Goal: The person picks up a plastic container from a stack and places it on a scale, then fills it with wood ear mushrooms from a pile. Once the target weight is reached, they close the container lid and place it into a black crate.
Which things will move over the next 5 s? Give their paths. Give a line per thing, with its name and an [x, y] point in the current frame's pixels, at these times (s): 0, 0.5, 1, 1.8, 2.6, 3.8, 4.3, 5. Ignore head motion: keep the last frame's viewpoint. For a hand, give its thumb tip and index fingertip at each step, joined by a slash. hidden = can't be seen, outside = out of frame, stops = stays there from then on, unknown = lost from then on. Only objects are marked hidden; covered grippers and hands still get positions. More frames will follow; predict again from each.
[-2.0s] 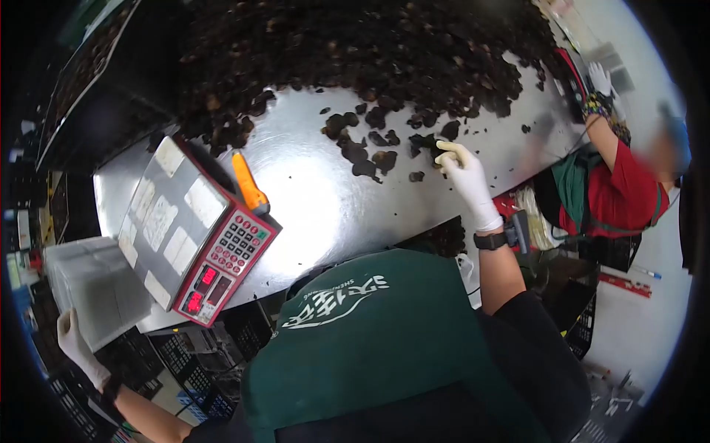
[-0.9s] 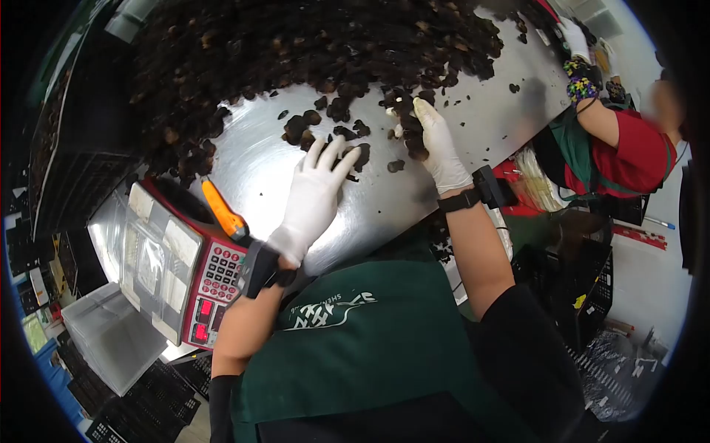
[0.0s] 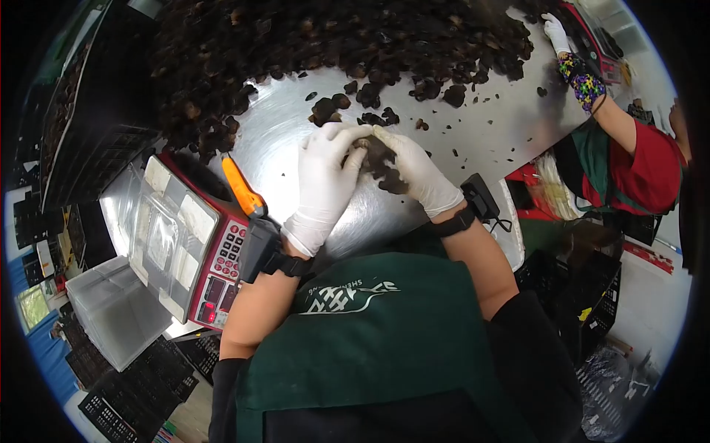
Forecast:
handful of dark wood ear mushrooms: [379, 162] [332, 175] [330, 191] [337, 200] [298, 201] [321, 159] [369, 143] [330, 169]
small wood ear mushroom scrap: hidden hidden hidden hidden [330, 261] [467, 135] [493, 150] [462, 153]
left hand: [359, 151]/[366, 131] [337, 185]/[333, 166] [337, 202]/[333, 177] [350, 202]/[341, 188] [280, 202]/[288, 174] [334, 165]/[338, 143] [368, 145]/[375, 126] [316, 151]/[340, 132]
right hand: [379, 124]/[360, 141] [352, 164]/[349, 146] [348, 196]/[347, 189] [356, 192]/[355, 186] [406, 205]/[397, 183] [472, 140]/[472, 140] [501, 158]/[497, 158] [516, 160]/[509, 169]

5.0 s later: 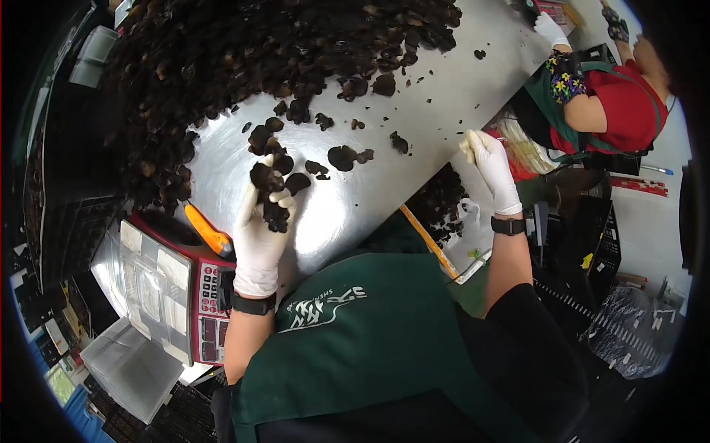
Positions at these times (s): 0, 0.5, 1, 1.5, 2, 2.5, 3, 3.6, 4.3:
handful of dark wood ear mushrooms: [271, 196] [259, 229] [262, 213] [300, 204] [293, 192] [279, 241] [134, 318] [146, 296] [146, 296]
handful of dark wood ear mushrooms: [267, 141] [267, 141] [267, 141] [267, 141] [278, 135] [259, 142] [122, 304] hidden hidden
left hand: [251, 184]/[271, 158] [242, 217]/[258, 198] [273, 208]/[268, 190] [299, 210]/[296, 195] [290, 202]/[284, 176] [271, 256]/[262, 235] [136, 312]/[119, 309] [141, 307]/[118, 305] [235, 269]/[209, 243]
right hand: [462, 133]/[458, 143] [413, 118]/[415, 127] [386, 142]/[388, 128] [295, 155]/[292, 146] [255, 126]/[255, 125] [233, 122]/[221, 136] [117, 304]/[113, 299] [325, 91]/[322, 64] [292, 171]/[289, 165]

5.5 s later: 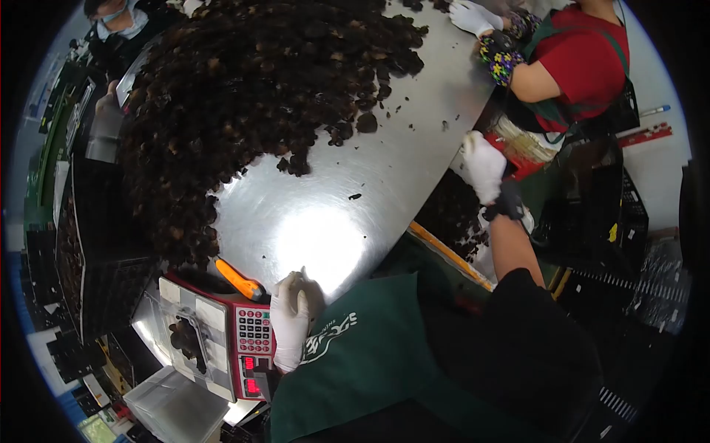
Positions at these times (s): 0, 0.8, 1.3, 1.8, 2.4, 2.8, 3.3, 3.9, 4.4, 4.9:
large brown wood ear mushroom: hidden hidden hidden hidden hidden [329, 212] [326, 219] [333, 205] [337, 202] [340, 199]
left hand: [302, 294]/[295, 275] [303, 283]/[299, 269] [299, 275]/[296, 269] [297, 271]/[295, 269] [298, 271]/[295, 270] [298, 272]/[296, 270] [299, 274]/[296, 270] [299, 274]/[296, 269] [318, 228]/[315, 218] [310, 216]/[306, 203]
right hand: [463, 136]/[467, 139] [270, 188]/[257, 175] [261, 169]/[242, 150] [301, 204]/[281, 180] [301, 225]/[274, 206] [331, 229]/[309, 197] [320, 224]/[306, 213] [341, 188]/[335, 179] [352, 191]/[345, 184] [353, 182]/[345, 179]

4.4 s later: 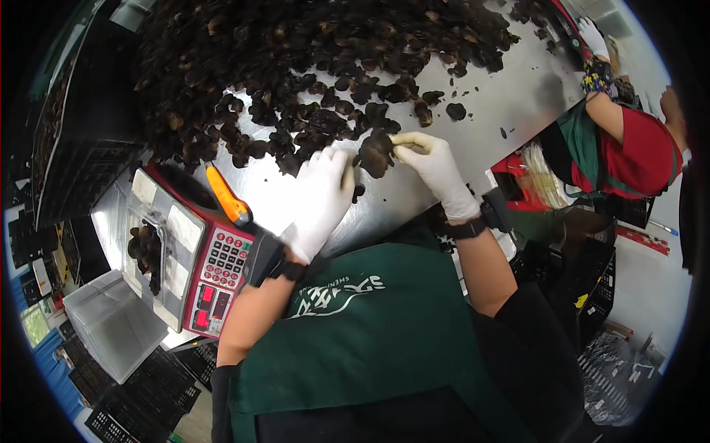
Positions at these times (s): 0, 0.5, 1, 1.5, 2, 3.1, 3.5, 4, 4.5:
large brown wood ear mushroom: [375, 153] [378, 152] [373, 154] [376, 154] [364, 158] [339, 189] [339, 197] [315, 200] [304, 193]
small dark wood ear mushroom: hidden [343, 154] [345, 147] [331, 181] hidden hidden hidden hidden hidden
left hand: [347, 172]/[348, 160] [342, 155]/[343, 140] [344, 149]/[348, 131] [334, 186]/[338, 169] [353, 198]/[337, 154] [339, 199]/[331, 165] [326, 190]/[332, 179] [301, 185]/[314, 181] [278, 186]/[303, 180]
right hand: [398, 150]/[392, 139] [402, 140]/[393, 134] [390, 142]/[379, 141] [444, 169]/[453, 141] [367, 172]/[372, 150] [365, 177]/[367, 172] [356, 198]/[346, 181] [369, 163]/[367, 151] [312, 169]/[306, 136]

